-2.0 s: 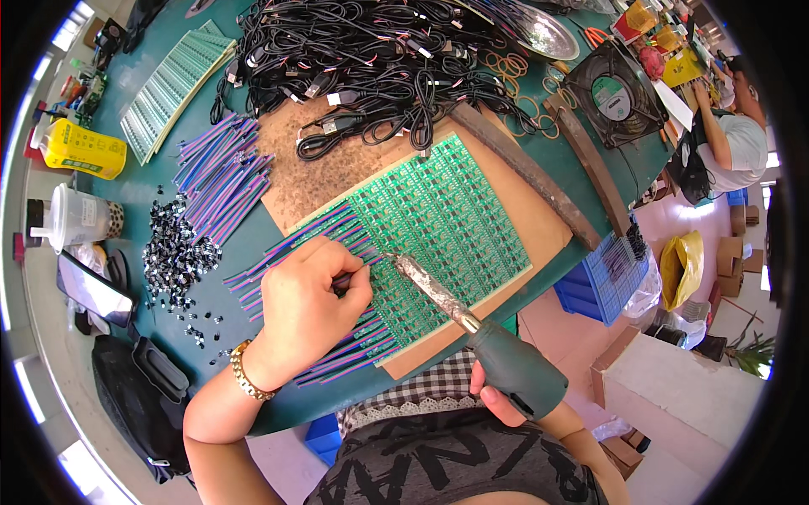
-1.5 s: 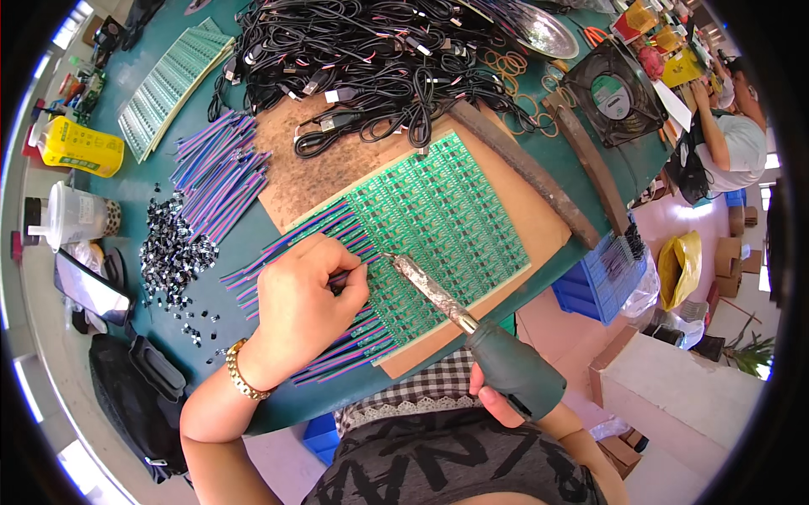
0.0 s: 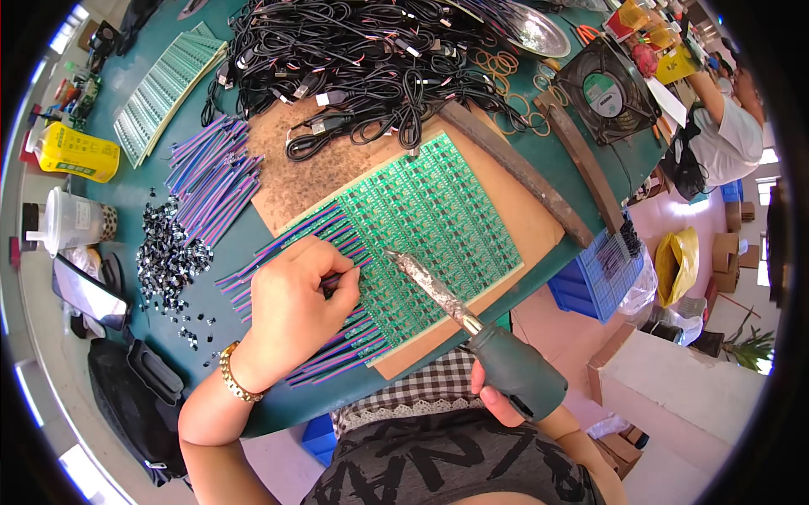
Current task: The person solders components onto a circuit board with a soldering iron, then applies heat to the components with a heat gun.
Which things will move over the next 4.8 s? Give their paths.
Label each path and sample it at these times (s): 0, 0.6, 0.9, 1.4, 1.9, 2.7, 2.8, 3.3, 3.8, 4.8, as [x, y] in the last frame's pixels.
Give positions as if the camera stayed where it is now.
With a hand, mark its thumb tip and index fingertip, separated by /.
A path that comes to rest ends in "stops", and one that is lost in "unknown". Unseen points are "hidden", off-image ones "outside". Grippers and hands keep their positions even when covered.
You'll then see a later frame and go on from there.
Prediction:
green soldering gun: [498, 350] [507, 348] [566, 287] [576, 209] [547, 242] [543, 300] [509, 324] [478, 349] stops
green circuit board panel: [406, 246] [406, 246] [406, 246] [407, 249] [390, 262] [397, 254] stops
blue and purple ribbon wire: hidden hidden hidden hidden [196, 172] [326, 283] stops
left hand: [351, 271]/[340, 272] [351, 271]/[340, 272] [351, 272]/[343, 272] [228, 189]/[223, 182] [199, 172]/[197, 175] [335, 282]/[333, 273] [338, 279]/[336, 271] [335, 282]/[330, 280] stops
right hand: [474, 387]/[477, 378] [478, 386]/[476, 363] [529, 348]/[524, 302] [549, 265]/[540, 221] [515, 306]/[505, 258] [512, 358]/[509, 312] [491, 375]/[486, 337] [460, 401]/[456, 361] [458, 399]/[453, 378] [462, 401]/[456, 377]

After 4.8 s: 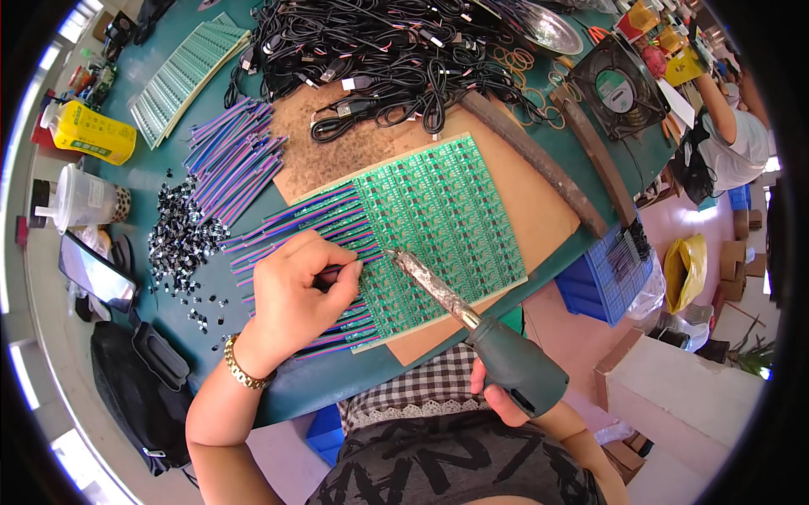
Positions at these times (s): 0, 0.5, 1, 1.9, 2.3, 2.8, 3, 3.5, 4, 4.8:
green soldering gun: [496, 341] [503, 346] [491, 347] [492, 348] [509, 339] [518, 333] [516, 331] [506, 337] [499, 337] [481, 334]
blue and purple ribbon wire: hidden hidden hidden hidden hidden hidden hidden hidden [225, 184] [310, 249]
left hand: [353, 264]/[348, 263] [351, 264]/[346, 263] [353, 265]/[346, 265] [350, 266]/[345, 262] [348, 269]/[344, 265] [242, 179]/[236, 175] [231, 180]/[226, 179] [238, 197]/[231, 191] [229, 193]/[222, 189] [322, 251]/[314, 243]
right hand: [474, 394]/[470, 369] [476, 399]/[471, 373] [475, 400]/[470, 375] [474, 399]/[471, 378] [484, 387]/[486, 358] [490, 380]/[491, 362] [490, 377]/[489, 356] [488, 376]/[489, 367] [476, 381]/[477, 362] [466, 377]/[464, 354]

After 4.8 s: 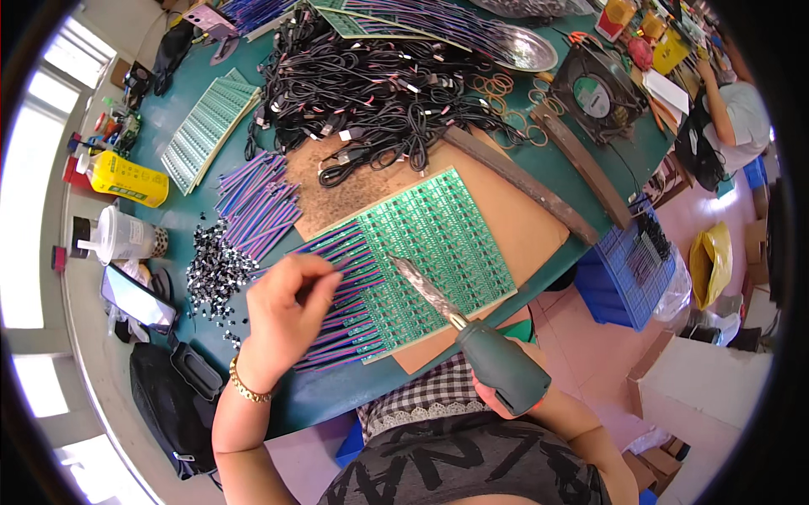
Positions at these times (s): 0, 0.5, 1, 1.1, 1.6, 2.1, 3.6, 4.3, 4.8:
green soldering gun: [484, 346] [500, 353] [504, 362] [503, 362] [506, 366] [513, 370] [516, 368] [515, 361] [515, 360]
blue and purple ribbon wire: [324, 276] [361, 298] [364, 299] [364, 300] [363, 300] [364, 301] [364, 302] [362, 301] hidden
left hand: [334, 278]/[326, 272] [370, 299]/[368, 295] [373, 300]/[371, 294] [372, 300]/[371, 294] [371, 300]/[371, 296] [371, 300]/[371, 296] [373, 302]/[372, 297] [366, 305]/[368, 298] [269, 223]/[268, 218]
right hand: [471, 386]/[469, 365] [480, 388]/[481, 373] [484, 401]/[489, 388] [484, 404]/[485, 386] [482, 401]/[487, 386] [485, 402]/[490, 387] [489, 402]/[490, 390] [492, 389]/[479, 376] [493, 400]/[494, 384]

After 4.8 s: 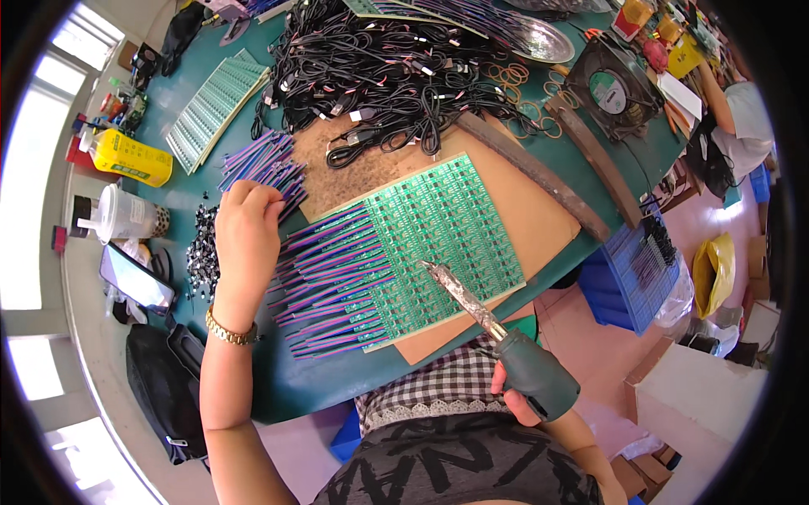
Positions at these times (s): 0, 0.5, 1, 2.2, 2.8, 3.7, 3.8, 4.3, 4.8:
green soldering gun: [520, 355] [512, 356] [505, 353] [535, 327] [517, 290] [502, 289] [517, 284] [529, 356] [500, 373]
blue and purple ribbon wire: [279, 199] [370, 282] [375, 284] [308, 283] [395, 329] [422, 355] [414, 342] [378, 285] [379, 284]
left hand: [276, 202]/[276, 197] [381, 283]/[379, 281] [376, 296]/[390, 282] [329, 275]/[324, 276] [381, 329]/[387, 323] [400, 363]/[421, 346] [381, 339]/[401, 315] [370, 313]/[386, 283] [374, 312]/[387, 283]
right hand: [495, 395]/[497, 378] [488, 394]/[488, 365] [486, 379]/[481, 362] [510, 378]/[503, 339] [480, 353]/[488, 302] [452, 356]/[462, 315] [468, 349]/[477, 308] [489, 388]/[487, 382] [478, 410]/[479, 377]

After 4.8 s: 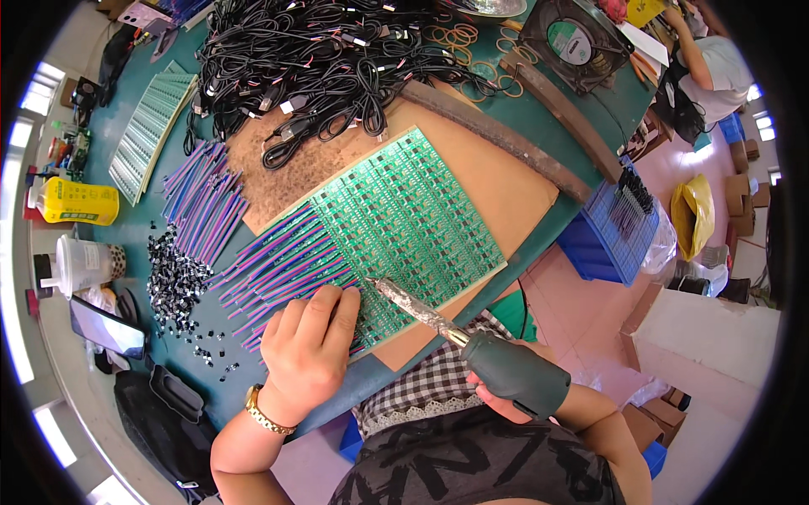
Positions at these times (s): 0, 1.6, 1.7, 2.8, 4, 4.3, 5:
green soldering gun: [492, 357] [506, 358] [506, 358] [497, 360] [513, 332] [513, 330] [509, 353]
blue and purple ribbon wire: hidden hidden hidden hidden [226, 209] [208, 246] [341, 312]
left hand: [341, 322]/[349, 289] [342, 323]/[350, 291] [342, 323]/[350, 290] [340, 321]/[352, 293] [231, 223]/[230, 214] [203, 248]/[213, 246] [354, 303]/[344, 308]
right hand: [476, 399]/[471, 366] [483, 398]/[478, 369] [484, 397]/[478, 367] [483, 402]/[483, 377] [490, 376]/[494, 356] stops

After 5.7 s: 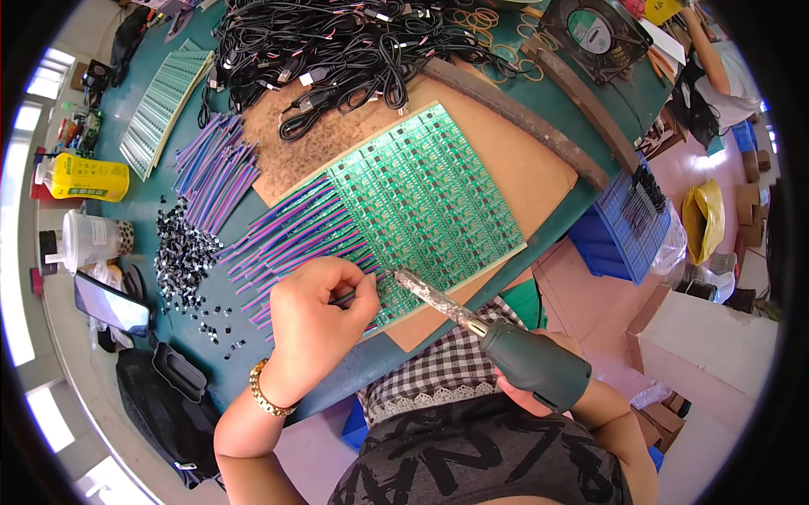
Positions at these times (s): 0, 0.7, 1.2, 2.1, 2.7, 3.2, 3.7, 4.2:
green soldering gun: [509, 347] [518, 353] [526, 352] [523, 357] [534, 352] [548, 332] [545, 324] [552, 314]
blue and purple ribbon wire: hidden hidden hidden hidden hidden hidden [239, 183] [369, 317]
left hand: [364, 280]/[355, 286] [366, 281]/[358, 285] [367, 283]/[356, 285] [369, 282]/[360, 287] [365, 282]/[356, 287] [356, 286]/[349, 287] [237, 189]/[234, 186] [382, 315]/[385, 315]
right hand: [494, 389]/[500, 358] [497, 388]/[497, 358] [510, 380]/[505, 363] [510, 379]/[503, 362] [510, 380]/[510, 369] [516, 367]/[518, 358] [515, 359]/[519, 339] [519, 348]/[524, 332]

